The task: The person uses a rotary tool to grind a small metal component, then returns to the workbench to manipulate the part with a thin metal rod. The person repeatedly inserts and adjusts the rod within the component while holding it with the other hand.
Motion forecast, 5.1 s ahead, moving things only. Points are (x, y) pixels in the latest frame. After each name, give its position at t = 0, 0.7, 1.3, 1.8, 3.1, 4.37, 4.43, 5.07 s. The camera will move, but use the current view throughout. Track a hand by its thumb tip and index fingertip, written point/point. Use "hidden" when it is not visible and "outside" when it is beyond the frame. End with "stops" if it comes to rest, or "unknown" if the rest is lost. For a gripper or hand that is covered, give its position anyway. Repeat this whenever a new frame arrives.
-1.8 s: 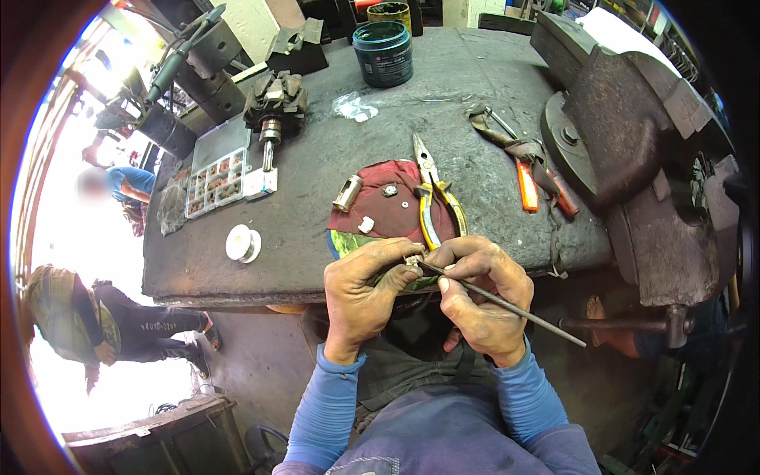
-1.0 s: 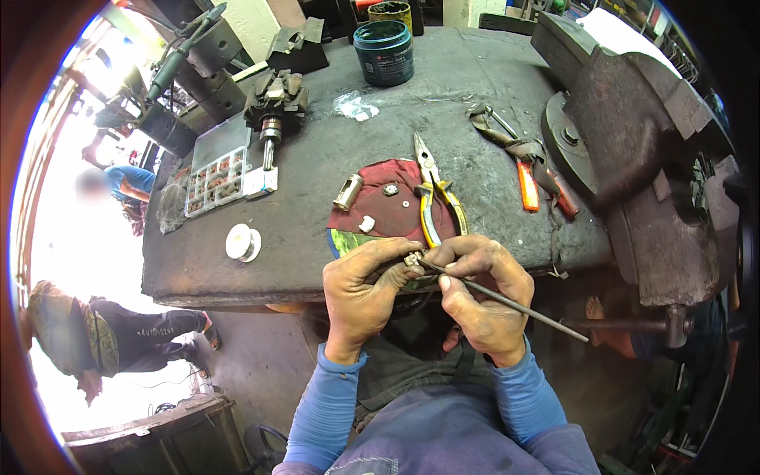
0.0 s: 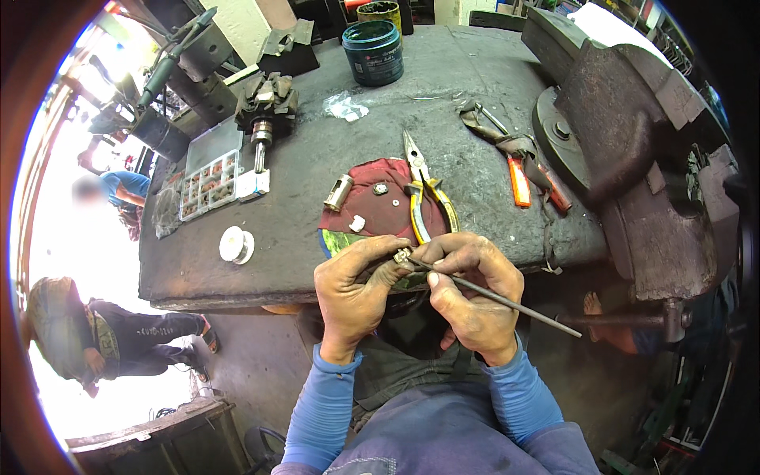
small metal component: (403, 255) (404, 256) (407, 255) hidden (390, 345) (393, 353) (392, 353) (334, 332)
thin metal rod (needle file): (496, 298) (500, 286) (501, 286) (569, 233) (498, 188) stops
left hand: (405, 262)/(399, 243) (407, 262)/(402, 243) (405, 261)/(402, 244) (428, 337)/(434, 314) (395, 352)/(393, 339) (394, 358)/(392, 348) (393, 357)/(392, 347) (335, 340)/(337, 329)
right hand: (434, 281)/(442, 273) (435, 278)/(442, 271) (437, 278)/(440, 270) (505, 240)/(512, 238) (517, 365)/(524, 360) (505, 399)/(515, 388) (507, 401)/(514, 390) (542, 410)/(549, 399)

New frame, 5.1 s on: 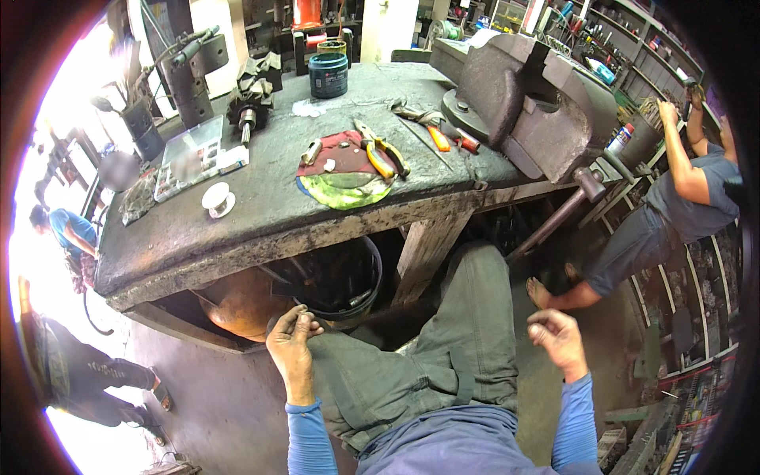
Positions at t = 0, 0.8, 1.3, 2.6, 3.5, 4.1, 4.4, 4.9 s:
small metal component: (303, 309) (240, 284) (342, 136) (352, 188) (352, 194) stops
thin metal rod (needle file): (425, 144) (425, 144) (425, 144) (429, 170) (426, 187) (425, 192) (427, 192) (426, 185)
left hand: (305, 315)/(305, 307) (244, 292)/(242, 277) (347, 143)/(340, 136) (354, 188)/(349, 177) (352, 195)/(348, 183) stops
right hand: (528, 333)/(529, 325) (440, 210)/(437, 203) (473, 182)/(468, 178) (388, 166)/(387, 160) (387, 195)/(386, 181) stops

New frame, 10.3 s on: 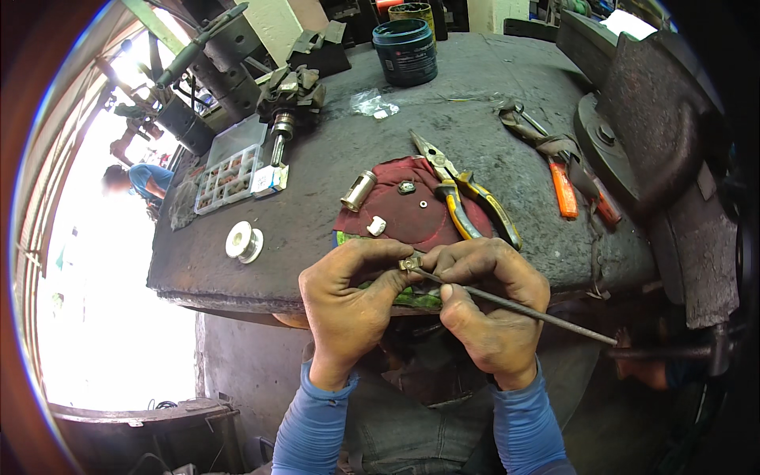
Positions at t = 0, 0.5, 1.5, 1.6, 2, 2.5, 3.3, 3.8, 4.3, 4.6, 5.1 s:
small metal component: (407, 263) (407, 263) hidden hidden hidden (407, 268) (408, 262) (408, 264) (408, 266) (408, 265) (390, 262)
thin metal rod (needle file): (515, 306) (512, 307) (516, 303) (516, 307) (516, 307) (518, 305) (512, 309) (513, 308) (514, 310) (512, 308) (500, 309)
right hand: (445, 293)/(447, 275) (446, 296)/(451, 280) (448, 293)/(451, 277) (448, 294)/(451, 278) (448, 294)/(451, 278) (447, 294)/(451, 278) (447, 291)/(452, 277) (446, 290)/(452, 276) (445, 290)/(451, 276) (447, 289)/(452, 275) (433, 280)/(436, 270)

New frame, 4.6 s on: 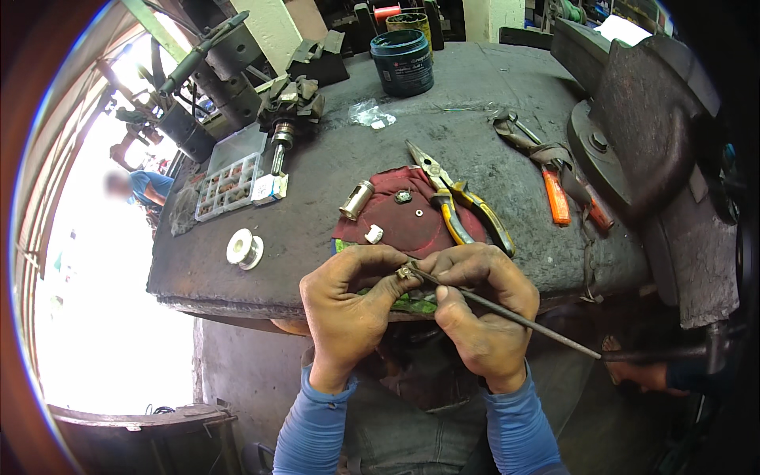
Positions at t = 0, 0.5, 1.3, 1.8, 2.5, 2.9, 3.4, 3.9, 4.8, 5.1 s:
small metal component: (405, 272) (387, 269) (378, 246) (392, 249) (398, 253) (397, 254) (409, 268) (404, 281) (406, 279) (433, 271)
thin metal rod (needle file): (506, 312) (495, 313) (461, 264) (481, 263) (497, 266) (492, 268) (511, 302) (503, 313) (508, 311) (529, 302)
left hand: (408, 272)/(400, 259) (389, 269)/(384, 259) (383, 254)/(375, 240) (395, 256)/(391, 245) (402, 257)/(395, 244) (399, 258)/(397, 246) (406, 272)/(403, 257) (405, 279)/(399, 264) (403, 278)/(403, 263) (417, 278)/(413, 261)
right hand: (442, 295)/(447, 281) (429, 286)/(432, 276) (406, 257)/(404, 250) (420, 258)/(421, 255) (425, 259)/(424, 253) (425, 260)/(424, 254) (441, 290)/(442, 278) (440, 303)/(441, 286) (447, 306)/(447, 289) (472, 287)/(468, 273)

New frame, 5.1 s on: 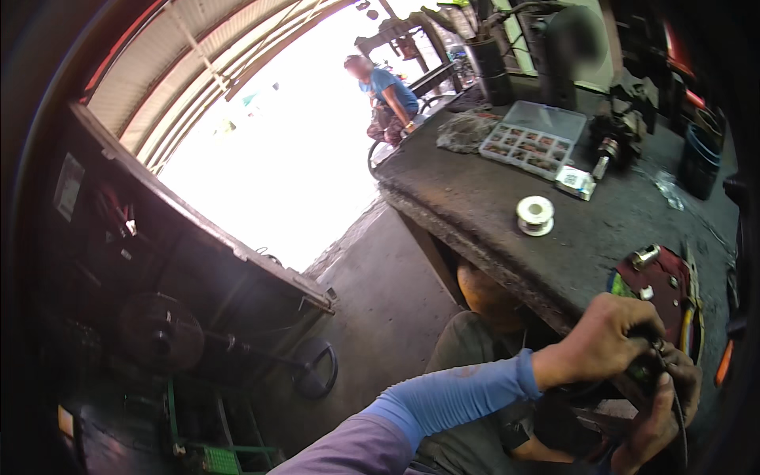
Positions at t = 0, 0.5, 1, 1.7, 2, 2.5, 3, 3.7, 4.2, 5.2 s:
small metal component: (657, 346) (657, 342) (650, 342) (662, 340) (654, 341) (640, 332) (636, 330) stops
thin metal rod (needle file): (678, 411) (675, 409) (670, 412) (680, 410) (676, 406) (662, 409) (658, 412) (657, 411) (656, 410) (666, 405)
left hand: (644, 342)/(653, 329) (644, 342)/(654, 326) (639, 338)/(651, 323) (649, 337)/(656, 323) (644, 339)/(656, 322) (635, 334)/(645, 320) stops
right hand: (664, 375)/(667, 364) (663, 373)/(665, 366) (653, 372)/(659, 364) (665, 365)/(671, 355) (662, 364)/(667, 359) (645, 368)/(656, 358) (640, 369)/(651, 361) (643, 368)/(654, 361) (642, 367)/(655, 360) (649, 368)/(657, 359)

